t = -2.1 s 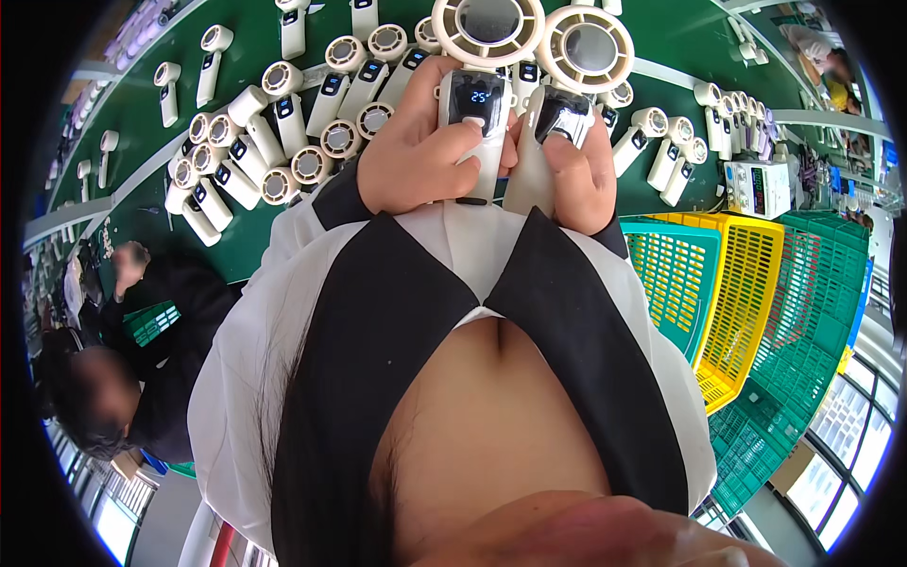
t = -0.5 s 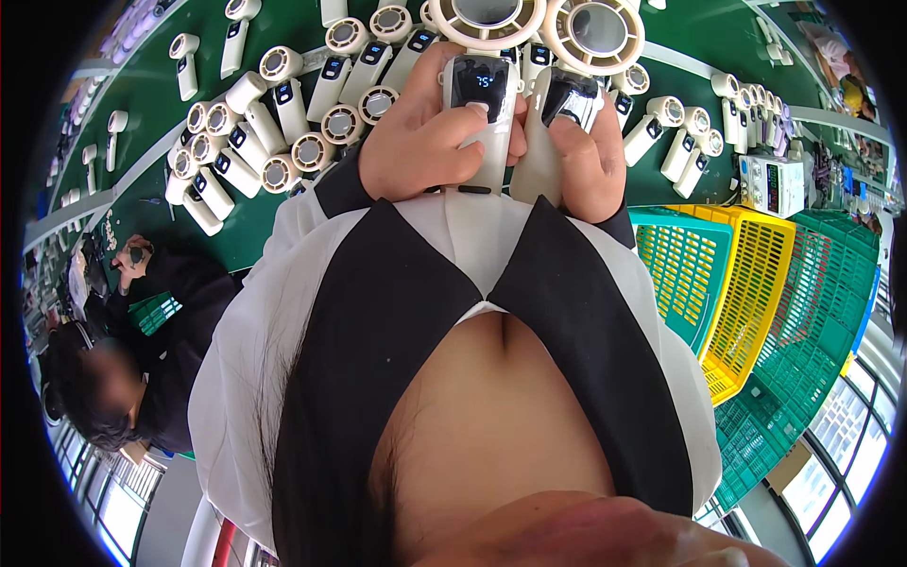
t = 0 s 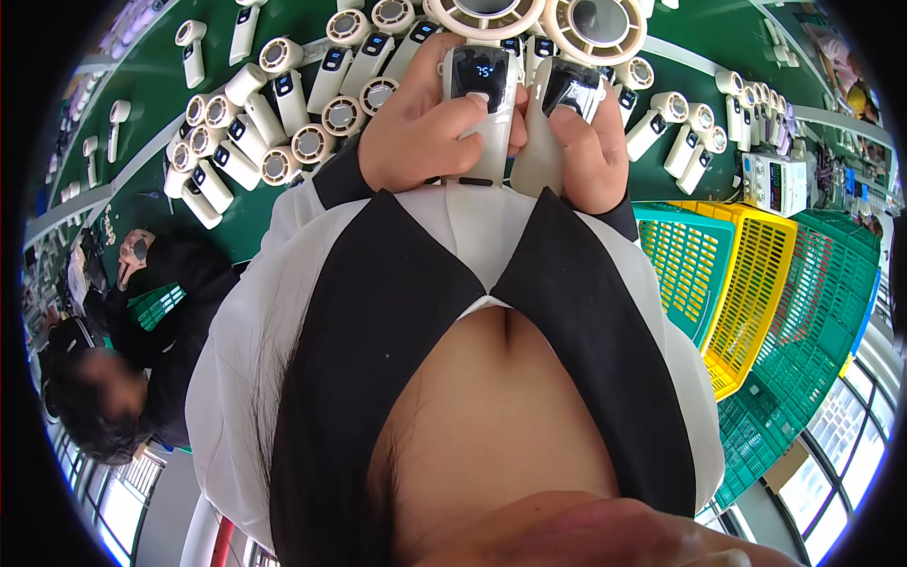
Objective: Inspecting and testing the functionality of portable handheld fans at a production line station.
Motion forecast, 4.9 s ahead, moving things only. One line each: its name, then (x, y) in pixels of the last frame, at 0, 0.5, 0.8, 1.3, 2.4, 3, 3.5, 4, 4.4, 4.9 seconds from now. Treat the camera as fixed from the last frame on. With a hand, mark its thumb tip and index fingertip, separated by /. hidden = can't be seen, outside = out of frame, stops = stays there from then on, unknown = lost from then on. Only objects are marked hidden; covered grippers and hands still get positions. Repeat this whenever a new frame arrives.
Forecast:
cream handheld fan: (480, 68) (311, 124) (267, 235) (291, 205) (276, 209) stops
cream handheld fan: (572, 85) (535, 97) (488, 126) (469, 122) (281, 225) (260, 236) stops
cream handheld fan: hidden hidden hidden hidden hidden (660, 0) (660, 0) (672, 6) outside outside
white charging cable: hidden hidden hidden hidden (450, 174) (467, 176) (435, 127) (338, 69) (504, 115) (419, 126)
left hand: (472, 125)/(491, 43) (308, 145)/(326, 97) (257, 224)/(266, 220) (296, 197)/(287, 204) (302, 232)/(296, 242) (324, 182)/(321, 181) (385, 76)/(407, 60) (316, 68)/(341, 51) (365, 62)/(391, 55) (368, 81)/(385, 71)
right hand: (556, 124)/(550, 76) (542, 112)/(521, 95) (500, 112)/(490, 121) (482, 108)/(469, 119) (438, 151)/(470, 155) (450, 137)/(464, 146) (490, 149)/(493, 150) (654, 31)/(656, 32) (613, 9)/(615, 8) outside

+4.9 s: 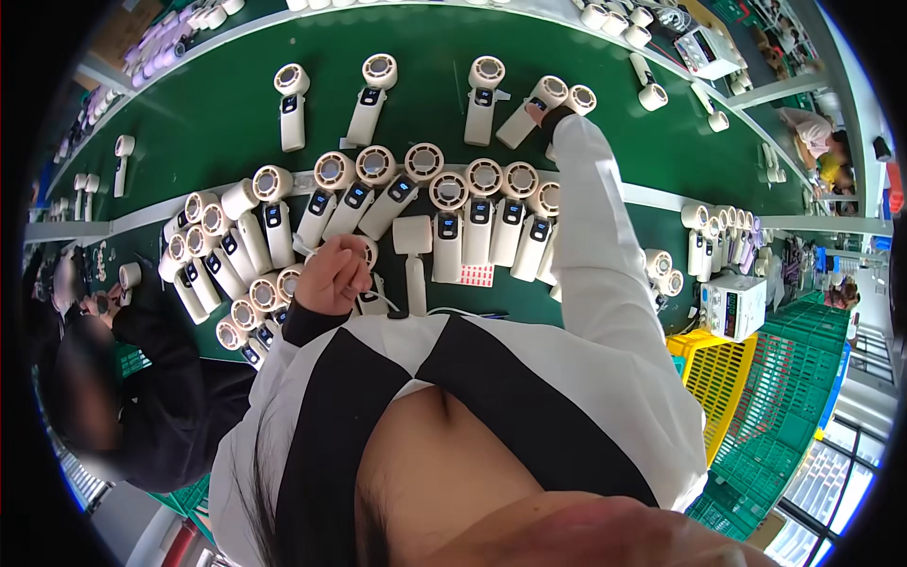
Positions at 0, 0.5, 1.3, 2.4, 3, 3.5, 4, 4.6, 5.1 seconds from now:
cream handheld fan: (572, 111) (575, 98) (606, 117) (533, 360) (457, 372) (381, 346) (330, 359) (329, 350) (312, 359)
cream handheld fan: (533, 111) (540, 101) (577, 108) (465, 314) (431, 326) (298, 347) (318, 342) (328, 328) (314, 344)
white charging cable: (387, 302) (370, 291) (334, 248) (421, 330) (393, 338) (277, 373) (287, 362) (299, 352) (289, 367)
left hand: (346, 252)/(362, 243) (368, 255)/(380, 245) (377, 260)/(391, 252) (445, 366)/(467, 325) (418, 370)/(428, 332) (301, 372)/(287, 346) (317, 378)/(304, 339) (327, 369)/(307, 329) (315, 381)/(294, 345)
right hand: (528, 108)/(531, 103) (535, 105)/(540, 96) (562, 94)/(566, 89) (521, 376)/(529, 328) (469, 377)/(459, 341) (403, 351)/(391, 325) (360, 359)/(343, 330) (361, 359)/(346, 322) (344, 363)/(331, 339)

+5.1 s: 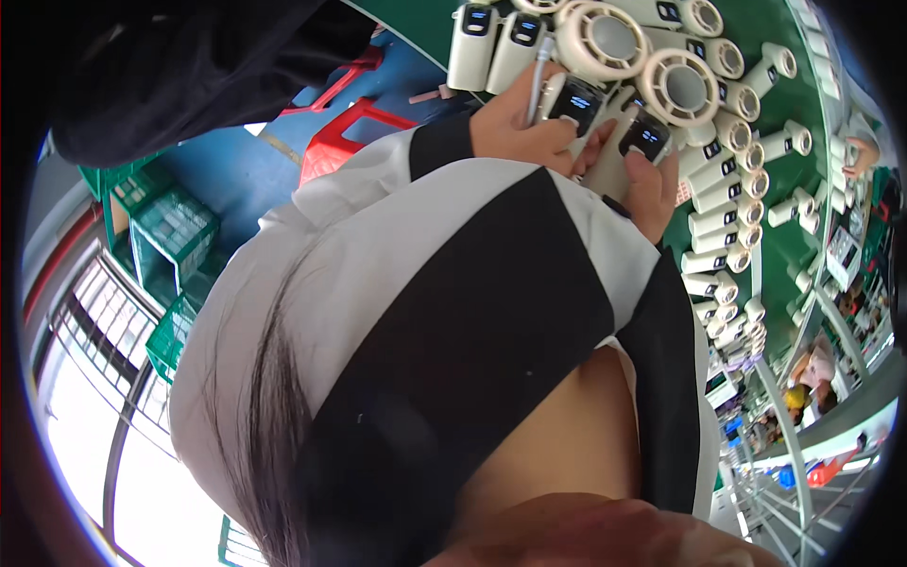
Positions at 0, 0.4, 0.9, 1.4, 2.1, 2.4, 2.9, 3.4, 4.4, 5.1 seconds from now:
cream handheld fan: (648, 133) (677, 170) (689, 206) (689, 207) (687, 203) (685, 202) (685, 202) (686, 204) (694, 203) (697, 203)
cream handheld fan: (578, 96) (616, 116) (652, 157) (655, 161) (645, 156) (637, 150) (638, 151) (644, 154) (653, 152) (660, 152)
white charging cable: (537, 85) (581, 87) (633, 123) (638, 127) (624, 122) (615, 118) (615, 117) (622, 122) (634, 118) (644, 120)
left hand: (567, 135)/(581, 77) (588, 146)/(625, 98) (627, 176)/(668, 139) (629, 181)/(668, 142) (621, 176)/(660, 136) (613, 175)/(646, 130) (613, 174)/(654, 132) (622, 180)/(660, 135) (631, 171)/(664, 133) (639, 169)/(670, 134)
right hand: (635, 162)/(629, 123) (655, 192)/(660, 147) (666, 220)/(679, 180) (667, 220)/(677, 183) (666, 220)/(677, 185) (664, 218)/(675, 185) (663, 220)/(676, 184) (663, 218)/(675, 184) (675, 215)/(686, 186) (677, 216)/(687, 187)

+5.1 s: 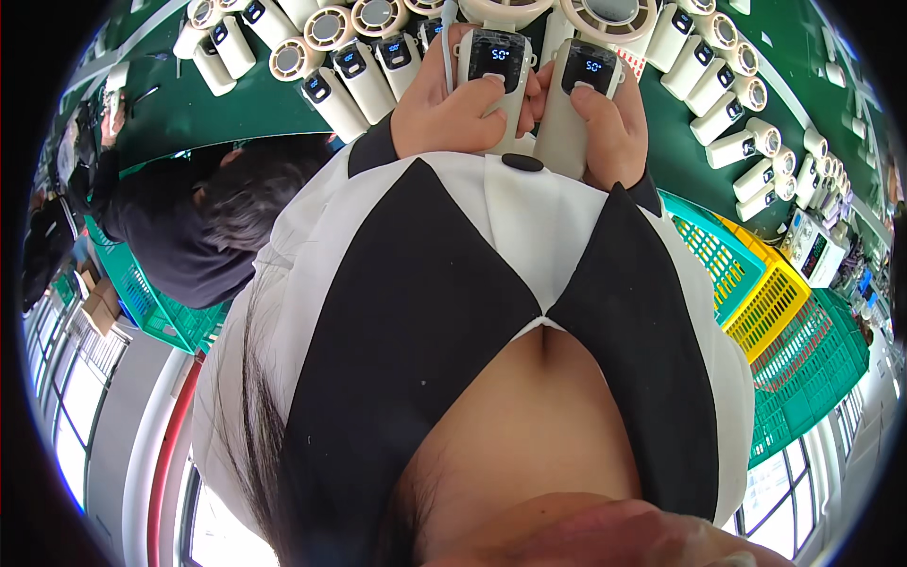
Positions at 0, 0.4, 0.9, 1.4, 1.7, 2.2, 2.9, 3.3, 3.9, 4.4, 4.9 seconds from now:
cream handheld fan: (588, 69) (588, 66) (591, 73) (599, 80) (604, 75) (607, 72) (621, 68) (701, 146) (685, 145) (710, 150) (710, 150)
cream handheld fan: (496, 60) (494, 58) (494, 58) (496, 60) (496, 60) (497, 58) (505, 53) (585, 89) (615, 110) (603, 98) (613, 101)
cream handheld fan: hidden hidden hidden hidden hidden hidden hidden hidden hidden (827, 65) (807, 47)
white charging cable: (448, 51) (444, 48) (447, 51) (453, 47) (456, 45) (459, 42) (472, 33) (599, 69) (643, 94) (640, 77) outside
left hand: (484, 95)/(496, 33) (483, 91)/(493, 29) (484, 94)/(493, 33) (490, 94)/(502, 36) (489, 92)/(502, 35) (496, 90)/(515, 32) (505, 92)/(534, 33) (615, 116)/(625, 99) (636, 123)/(631, 118) (636, 99)/(638, 91) (544, 11)/(564, 13)
right hand: (576, 101)/(563, 63) (575, 99)/(562, 62) (575, 100)/(562, 63) (581, 106)/(567, 68) (583, 102)/(569, 69) (587, 98)/(572, 67) (589, 99)/(573, 66) (681, 137)/(659, 122) (677, 135)/(659, 138) (712, 150)/(699, 161) (793, 60)/(792, 64)

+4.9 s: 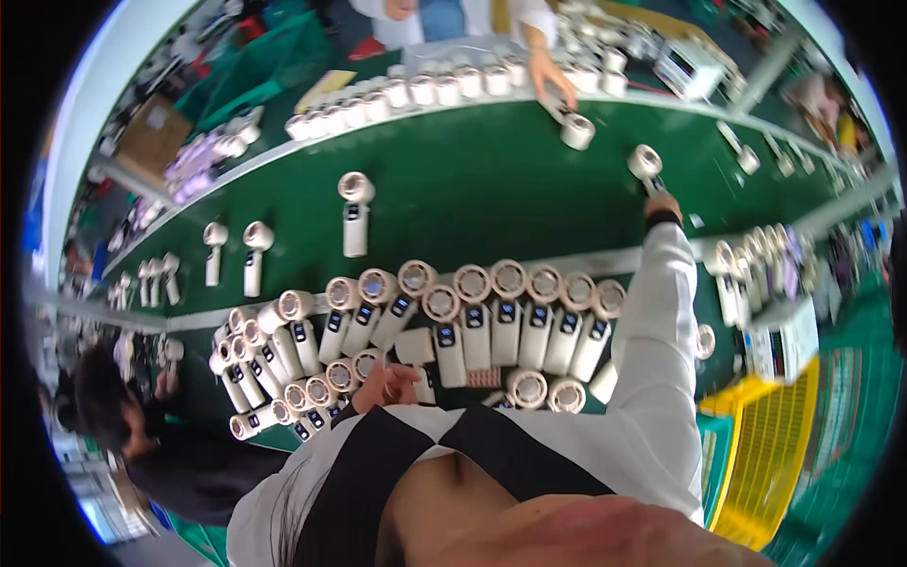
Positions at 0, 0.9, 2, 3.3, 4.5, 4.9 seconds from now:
cream handheld fan: (652, 177) (443, 447) (411, 465) hidden (371, 492) (371, 497)
white charging cable: (385, 363) (397, 363) (386, 392) (390, 397) stops
left hand: (391, 381)/(407, 374) (402, 385)/(415, 378) (393, 415)/(401, 406) stops
right hand: (655, 202)/(660, 204) (508, 431)/(480, 416) (438, 450)/(431, 400) unknown

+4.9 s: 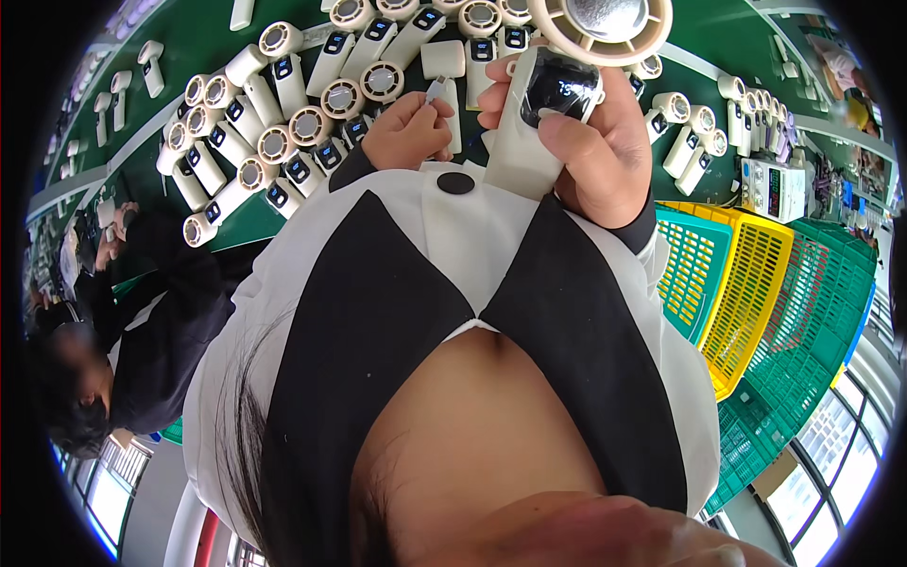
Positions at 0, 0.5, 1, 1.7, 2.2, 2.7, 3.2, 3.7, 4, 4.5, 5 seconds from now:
cream handheld fan: (563, 82) (582, 88) (662, 140) (593, 167) (624, 167) (624, 167) (624, 167) (624, 167) (624, 167) hidden hidden
cream handheld fan: (701, 162) (701, 162) (701, 162) (701, 162) (701, 162) (701, 162) (697, 155) (515, 6) (458, 39) (417, 78) (210, 90)
white charging cable: (432, 94) (435, 95) (426, 94) (452, 91) (518, 118) (664, 205) (602, 169) (567, 49) outside (467, 148) outside
left hand: (433, 125)/(444, 115) (437, 126)/(449, 117) (434, 121)/(444, 117) (451, 111)/(465, 111) (509, 139)/(526, 138) (472, 105)/(492, 93) (428, 120)/(447, 105) (487, 90)/(504, 47) (382, 124)/(388, 78) (399, 168)/(382, 110) unknown
right hand: (554, 136)/(528, 50) (549, 135)/(555, 30) (667, 156)/(656, 125) (598, 161)/(593, 164) (560, 143)/(548, 136) (769, 209)/(762, 203) (706, 171)/(709, 179) (551, 57)/(542, 41) outside outside (395, 19)/outside

